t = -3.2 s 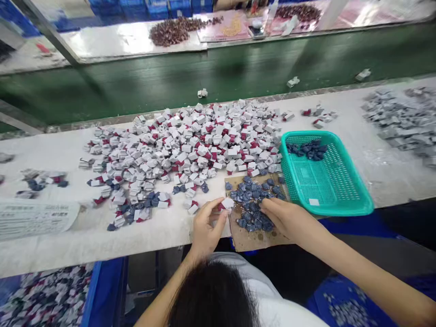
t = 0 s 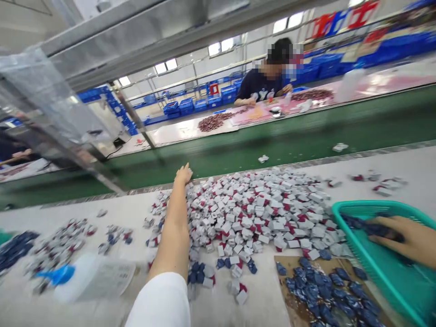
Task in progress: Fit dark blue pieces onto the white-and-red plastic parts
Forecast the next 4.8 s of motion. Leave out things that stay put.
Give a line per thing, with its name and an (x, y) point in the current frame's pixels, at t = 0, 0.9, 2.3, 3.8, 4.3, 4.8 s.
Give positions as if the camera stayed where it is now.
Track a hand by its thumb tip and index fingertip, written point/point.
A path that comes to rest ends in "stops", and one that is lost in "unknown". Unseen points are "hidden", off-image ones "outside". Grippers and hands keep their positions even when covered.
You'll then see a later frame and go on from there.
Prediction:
white-and-red plastic part: hidden (225, 262) (303, 312) hidden hidden hidden
white-and-red plastic part: (263, 159) (263, 159) (263, 159) (263, 159) (263, 159) (186, 172)
left hand: (196, 167)/(191, 163) (247, 273)/(236, 253) outside/(309, 310) outside (185, 173)/(183, 166) (192, 170)/(189, 168)

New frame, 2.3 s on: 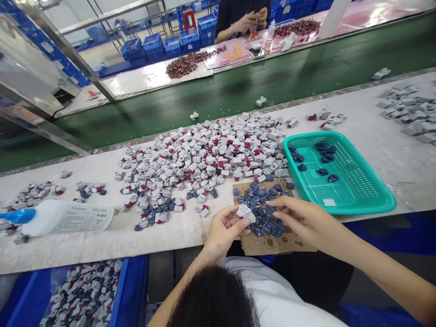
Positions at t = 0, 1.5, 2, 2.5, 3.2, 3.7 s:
white-and-red plastic part: (194, 115) (194, 115) (194, 115) (143, 117) (211, 206) (237, 211)
left hand: (254, 219)/(246, 209) (110, 279)/(100, 277) (147, 122)/(144, 116) (158, 123)/(155, 121) (214, 209)/(209, 200) (243, 213)/(238, 206)
right hand: (275, 212)/(266, 210) (304, 167)/(301, 167) (300, 171)/(295, 168) (301, 161)/(295, 164) (275, 215)/(270, 219) (277, 214)/(276, 219)

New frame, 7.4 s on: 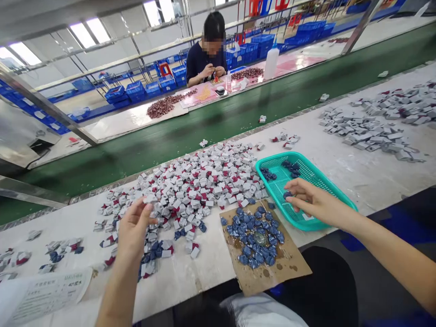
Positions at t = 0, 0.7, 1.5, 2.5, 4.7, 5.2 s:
white-and-red plastic part: (149, 200) (214, 239) (222, 247) (236, 254) hidden hidden
white-and-red plastic part: (203, 143) (203, 143) (203, 143) (203, 143) (133, 171) (137, 192)
dark blue plastic piece: (287, 195) (268, 243) hidden hidden hidden hidden
left hand: (155, 203)/(151, 198) (218, 241)/(217, 235) (228, 253)/(220, 245) (248, 263)/(236, 256) (135, 171)/(132, 170) (143, 189)/(140, 192)
right hand: (285, 199)/(284, 196) (268, 246)/(266, 243) (266, 241)/(261, 245) (244, 261)/(251, 266) (270, 239)/(267, 234) (276, 244)/(262, 249)

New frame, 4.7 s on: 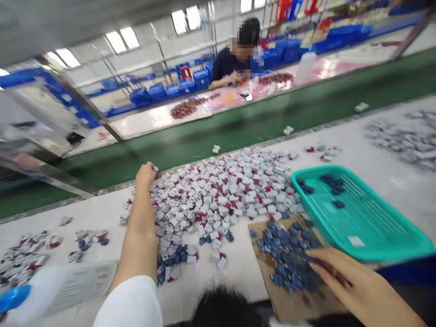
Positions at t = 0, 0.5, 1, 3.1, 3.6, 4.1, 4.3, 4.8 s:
white-and-red plastic part: (155, 169) (160, 191) (269, 264) hidden hidden hidden hidden hidden
white-and-red plastic part: (216, 149) (216, 149) (216, 149) (216, 149) (164, 166) (166, 157) (218, 187) (285, 254)
left hand: (160, 170)/(156, 168) (173, 190)/(169, 193) (293, 278)/(271, 262) (125, 256)/(115, 250) (165, 168)/(163, 165) (168, 161)/(162, 155) (231, 199)/(224, 194) (327, 279)/(297, 259)
right hand: (317, 266)/(308, 258) (319, 271)/(300, 274) (308, 266)/(306, 268) unknown

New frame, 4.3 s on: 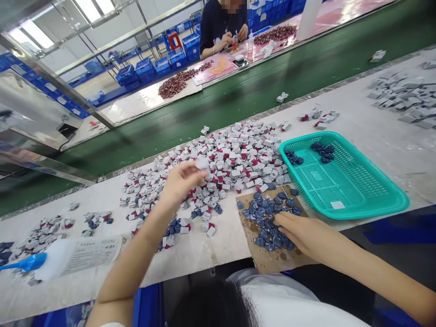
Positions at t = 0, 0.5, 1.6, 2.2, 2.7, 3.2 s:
white-and-red plastic part: (202, 164) (264, 218) (236, 238) hidden hidden hidden
white-and-red plastic part: (204, 130) (204, 130) (204, 130) (204, 130) (204, 130) (159, 146)
dark blue plastic piece: hidden (291, 220) (248, 236) hidden hidden hidden
left hand: (210, 173)/(205, 170) (286, 232)/(268, 220) (241, 244)/(229, 238) unknown
right hand: (282, 223)/(280, 231) (298, 226)/(292, 218) (275, 227)/(268, 225) (310, 160)/(308, 161) (274, 227)/(266, 217) (285, 226)/(278, 231)

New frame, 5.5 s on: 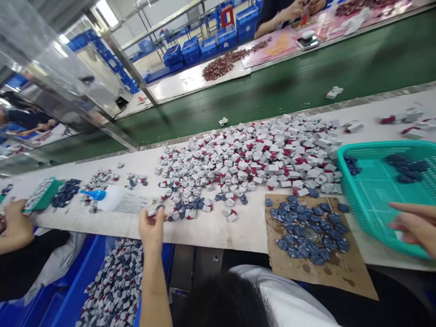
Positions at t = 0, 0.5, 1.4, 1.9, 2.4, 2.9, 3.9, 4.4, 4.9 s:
white squeeze bottle with blue nozzle: (121, 199) (121, 199) (226, 200) (251, 201) (251, 196) (248, 195) (108, 212) (104, 217) hidden
white-and-red plastic part: (223, 121) (223, 121) (223, 121) (223, 121) (223, 121) (223, 121) (223, 121) (154, 133) (167, 135)
left hand: (163, 210)/(155, 212) (142, 241)/(108, 248) (228, 200)/(234, 187) (256, 199)/(268, 197) (259, 197)/(270, 196) (259, 196)/(270, 195) (124, 207)/(93, 212) (162, 133)/(159, 131) (173, 135)/(171, 135)

